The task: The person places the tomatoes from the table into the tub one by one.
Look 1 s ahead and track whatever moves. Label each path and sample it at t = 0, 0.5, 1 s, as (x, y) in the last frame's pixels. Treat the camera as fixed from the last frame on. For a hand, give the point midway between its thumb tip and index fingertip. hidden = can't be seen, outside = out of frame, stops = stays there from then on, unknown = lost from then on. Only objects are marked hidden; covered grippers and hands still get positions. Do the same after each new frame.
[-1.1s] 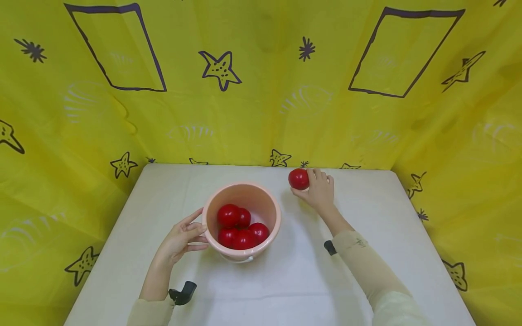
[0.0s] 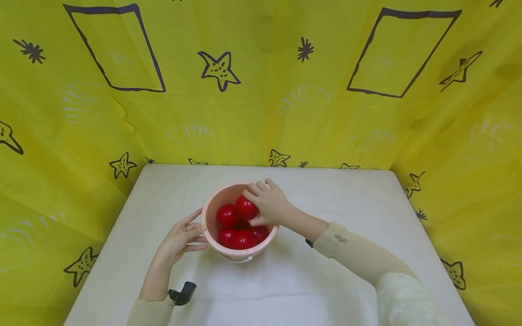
red tomato: (246, 206) (248, 213) (249, 217)
right hand: (250, 209) (252, 215) (255, 218)

